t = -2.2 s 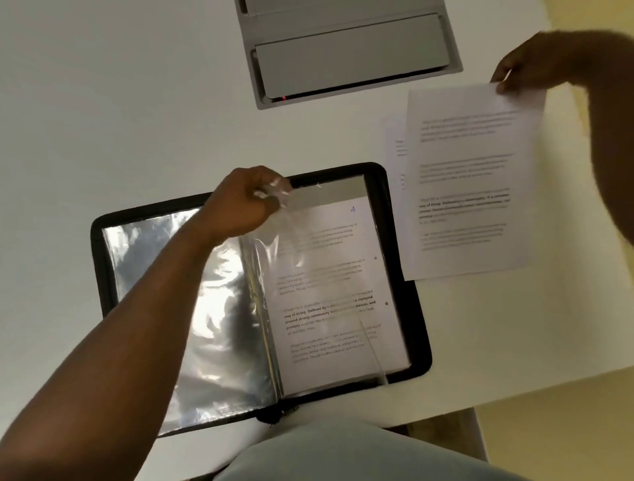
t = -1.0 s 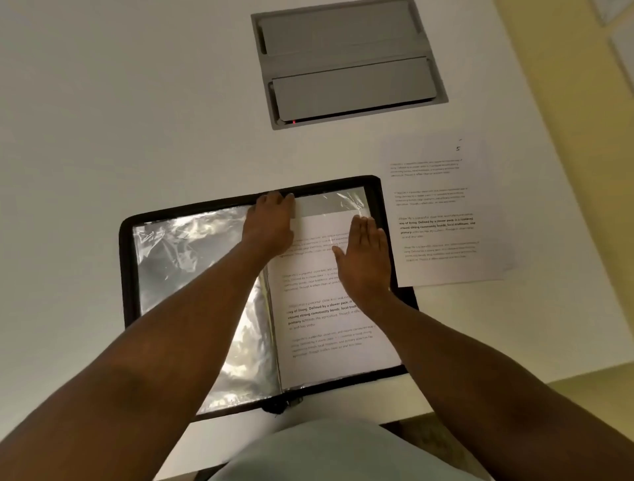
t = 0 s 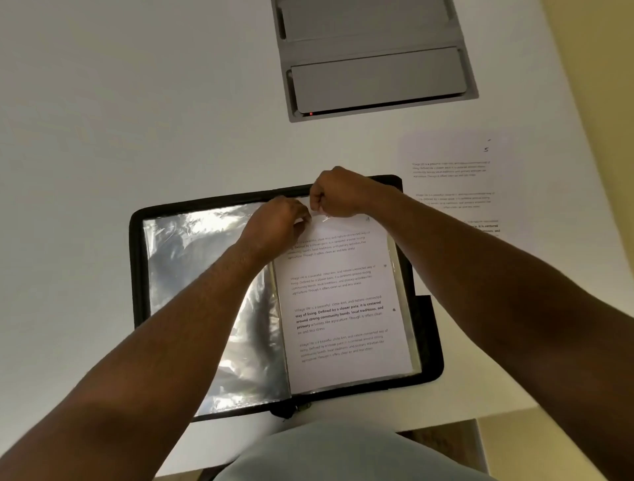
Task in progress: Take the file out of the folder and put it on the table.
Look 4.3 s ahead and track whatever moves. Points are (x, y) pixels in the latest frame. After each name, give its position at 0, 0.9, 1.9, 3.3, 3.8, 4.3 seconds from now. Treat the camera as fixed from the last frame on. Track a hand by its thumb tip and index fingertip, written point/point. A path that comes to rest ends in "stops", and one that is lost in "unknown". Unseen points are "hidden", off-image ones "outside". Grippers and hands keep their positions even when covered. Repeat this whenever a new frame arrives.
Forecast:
left hand: (305, 219)/(309, 216) (310, 222)/(309, 216) (310, 232)/(309, 225) unknown
right hand: (326, 201)/(315, 210) (338, 201)/(331, 195) (350, 219)/(345, 199) unknown

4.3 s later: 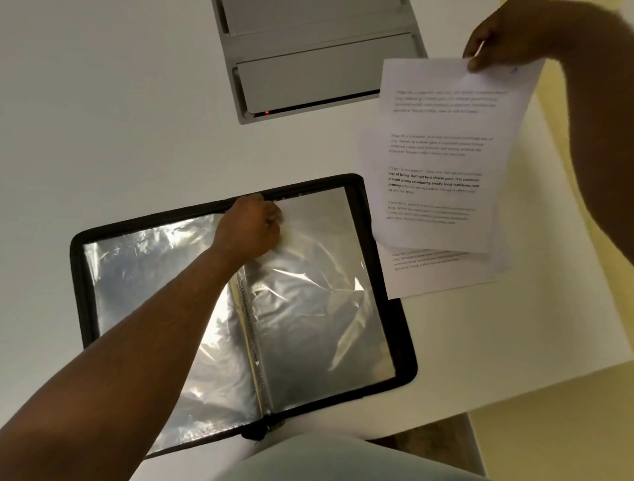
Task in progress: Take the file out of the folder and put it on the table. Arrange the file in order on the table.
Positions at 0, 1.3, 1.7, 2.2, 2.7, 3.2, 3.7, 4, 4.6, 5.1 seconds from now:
black zip folder with clear sleeves: hidden (247, 310) (251, 314) (246, 325) (246, 319) stops
printed sheet numbered 4: hidden (431, 199) (431, 199) (431, 199) (431, 199) (431, 202) (425, 199) (428, 199) (416, 191) (346, 3)

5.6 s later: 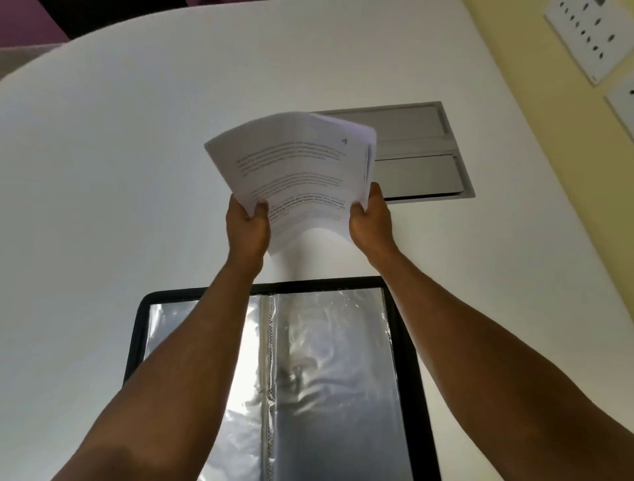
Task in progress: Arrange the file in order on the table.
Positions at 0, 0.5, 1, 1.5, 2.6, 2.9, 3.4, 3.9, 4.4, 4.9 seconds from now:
black zip folder with clear sleeves: (272, 397) (272, 397) (272, 397) (270, 399) (486, 390) (495, 390) (501, 393) (503, 403) (502, 424) (493, 390)
printed sheet numbered 4: (299, 181) (244, 184) (242, 209) stops
left hand: (262, 202)/(255, 183) (202, 188)/(197, 174) (203, 207)/(185, 192) (153, 360)/(132, 372) (378, 365)/(337, 364) (348, 366)/(338, 358) (363, 399)/(349, 360) (367, 452)/(359, 407) (388, 480)/(369, 424) (429, 457)/(406, 402)
right hand: (357, 201)/(358, 188) (286, 184)/(287, 183) (287, 204)/(298, 193) (339, 338)/(358, 315) (559, 345)/(572, 318) (490, 367)/(500, 346) outside/(398, 412) outside/(423, 464) (595, 463)/outside outside

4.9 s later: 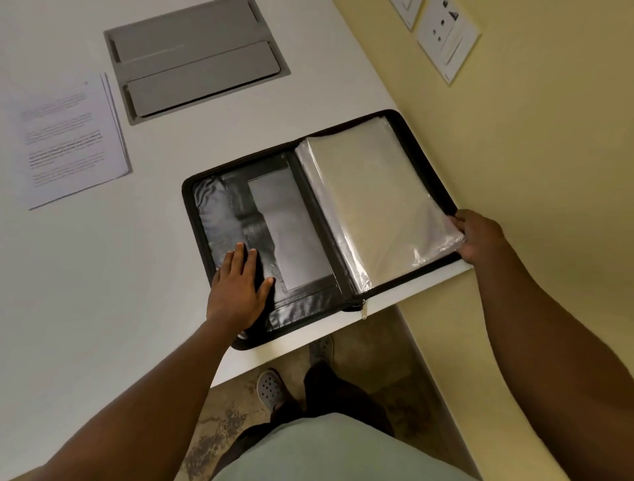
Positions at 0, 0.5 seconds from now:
right hand: (455, 214)/(448, 219) (341, 239)/(354, 207)

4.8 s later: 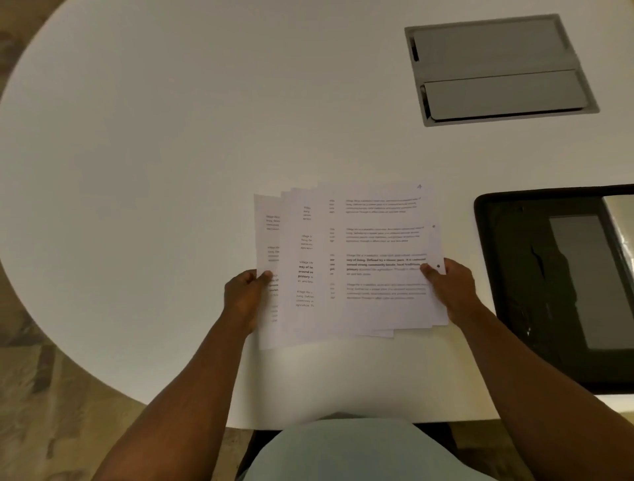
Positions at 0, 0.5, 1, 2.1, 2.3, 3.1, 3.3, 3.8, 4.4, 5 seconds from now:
printed sheet numbered 4: (384, 256) (360, 257) (395, 247) (289, 280) (276, 276) (290, 287) (286, 294) (288, 295) (295, 297) (295, 297)
printed sheet numbered 5: hidden hidden hidden (357, 243) (349, 247) (317, 243) (284, 210) (277, 207) (269, 203) (269, 203)
printed sheet numbered 2: hidden hidden hidden hidden hidden (344, 228) (344, 228) (330, 202) (437, 122) (332, 143)
printed sheet numbered 1: hidden hidden hidden (381, 230) (381, 230) (381, 230) (381, 230) (359, 204) (320, 200) (272, 196)
left hand: (271, 275)/(270, 275) (300, 252)/(290, 252) (305, 263)/(270, 256) (252, 267)/(253, 256) (236, 269)/(235, 257) (260, 270)/(253, 259) (253, 272)/(248, 263) (254, 270)/(251, 263) (261, 263)/(229, 245) (272, 148)/(287, 154)
right hand: (425, 264)/(426, 264) (395, 268)/(395, 261) (440, 250)/(440, 255) (363, 274)/(386, 270) (356, 284)/(393, 272) (355, 255)/(340, 272) (386, 240)/(403, 239) (354, 226)/(372, 222) (498, 97)/(494, 117) (389, 111)/(378, 126)

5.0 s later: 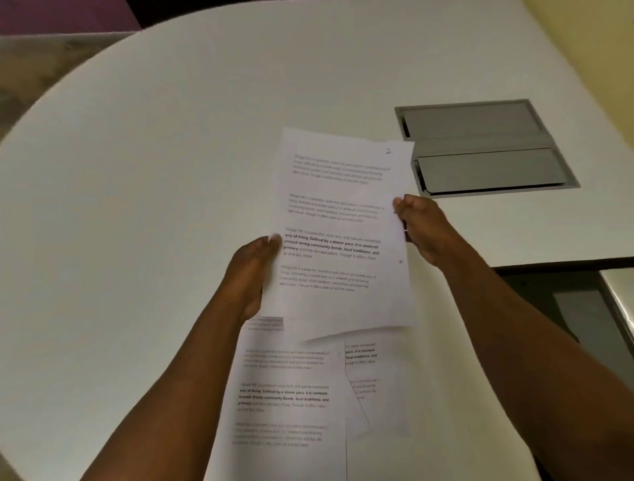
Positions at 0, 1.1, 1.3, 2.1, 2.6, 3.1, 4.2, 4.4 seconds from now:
printed sheet numbered 4: (287, 392) (287, 392) (287, 392) (287, 392) (287, 392) (287, 392) (297, 358) (325, 344)
printed sheet numbered 5: (355, 412) (355, 412) (355, 412) (355, 412) (355, 412) (355, 412) (236, 360) (252, 395)
printed sheet numbered 2: (339, 230) (330, 176) (323, 182) (305, 176) stops
printed sheet numbered 1: (277, 288) (235, 197) (228, 199) (218, 180) stops
left hand: (278, 236)/(293, 241) (205, 185)/(204, 186) (194, 182)/(191, 186) (231, 200)/(207, 185) (226, 265)/(205, 255) (249, 390)/(190, 395) (249, 367)/(225, 367) (243, 357)/(241, 358)
right hand: (394, 198)/(383, 210) (357, 155)/(361, 162) (347, 157)/(354, 165) (285, 196)/(306, 172) (333, 253)/(345, 244) (323, 373)/(353, 351) (350, 363)/(363, 386) (378, 344)/(386, 364)

